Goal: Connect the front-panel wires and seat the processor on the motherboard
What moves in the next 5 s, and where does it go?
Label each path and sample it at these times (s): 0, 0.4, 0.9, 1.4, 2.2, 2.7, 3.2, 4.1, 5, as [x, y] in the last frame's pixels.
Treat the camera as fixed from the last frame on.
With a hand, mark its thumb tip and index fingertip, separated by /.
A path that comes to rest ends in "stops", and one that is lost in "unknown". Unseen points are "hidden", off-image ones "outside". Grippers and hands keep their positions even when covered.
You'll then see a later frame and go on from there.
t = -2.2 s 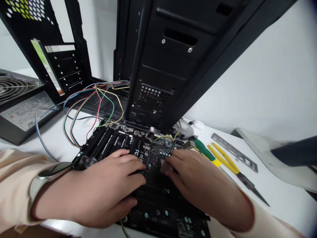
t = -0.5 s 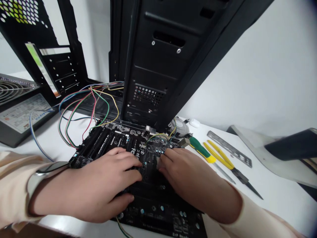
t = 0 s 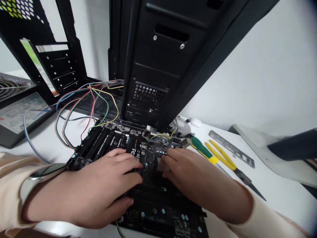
hinged metal CPU retention bracket: hidden hidden hidden hidden hidden [189, 172] [189, 172] [184, 169] [174, 164]
right hand: [163, 171]/[166, 171] [163, 172]/[165, 169] [163, 170]/[164, 170] [162, 170]/[163, 171] [164, 170]/[162, 165] [205, 150]/[193, 144] [203, 151]/[194, 144] [186, 179]/[182, 153] [179, 176]/[176, 158]

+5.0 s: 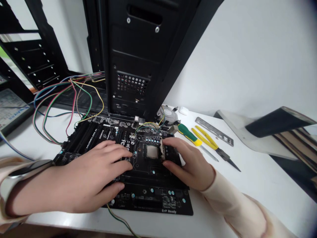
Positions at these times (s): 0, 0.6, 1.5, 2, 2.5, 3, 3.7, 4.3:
hinged metal CPU retention bracket: [162, 149] [159, 149] [153, 152] [153, 152] [152, 152] [153, 152] [154, 151] [168, 150]
right hand: [166, 159]/[162, 143] [170, 157]/[160, 144] [177, 155]/[179, 164] [174, 160]/[164, 148] [177, 169]/[163, 141] [173, 164]/[159, 150] [175, 156]/[163, 146] [176, 158]/[168, 135]

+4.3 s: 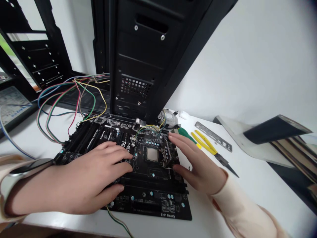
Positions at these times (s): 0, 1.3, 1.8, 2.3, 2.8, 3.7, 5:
hinged metal CPU retention bracket: [168, 153] [174, 158] [176, 159] [175, 156] [170, 154] [153, 155] [163, 153]
right hand: [176, 161]/[169, 138] [182, 153]/[184, 162] [192, 148]/[185, 149] [192, 159]/[180, 149] [177, 164]/[172, 140] [174, 163]/[166, 146] [169, 173]/[167, 143]

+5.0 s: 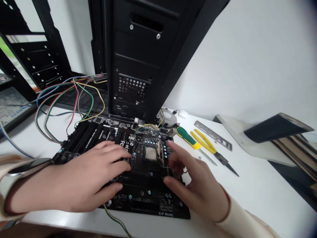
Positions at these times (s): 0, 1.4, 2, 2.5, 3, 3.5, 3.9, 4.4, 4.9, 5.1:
hinged metal CPU retention bracket: [161, 151] [174, 156] [175, 155] [174, 154] [166, 152] [156, 150] [151, 153] stops
right hand: [166, 172]/[164, 142] [182, 145]/[177, 145] [185, 141]/[177, 142] [181, 144]/[171, 142] [171, 163]/[171, 141] [167, 166]/[161, 165] [161, 175]/[158, 171] [158, 177]/[156, 172] [158, 170]/[159, 173] [154, 171]/[156, 172]

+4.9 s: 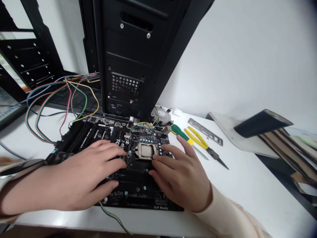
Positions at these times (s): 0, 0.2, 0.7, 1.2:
right hand: [152, 167]/[154, 170] [149, 167]/[151, 169] [151, 167]/[155, 173] [176, 147]/[168, 139]

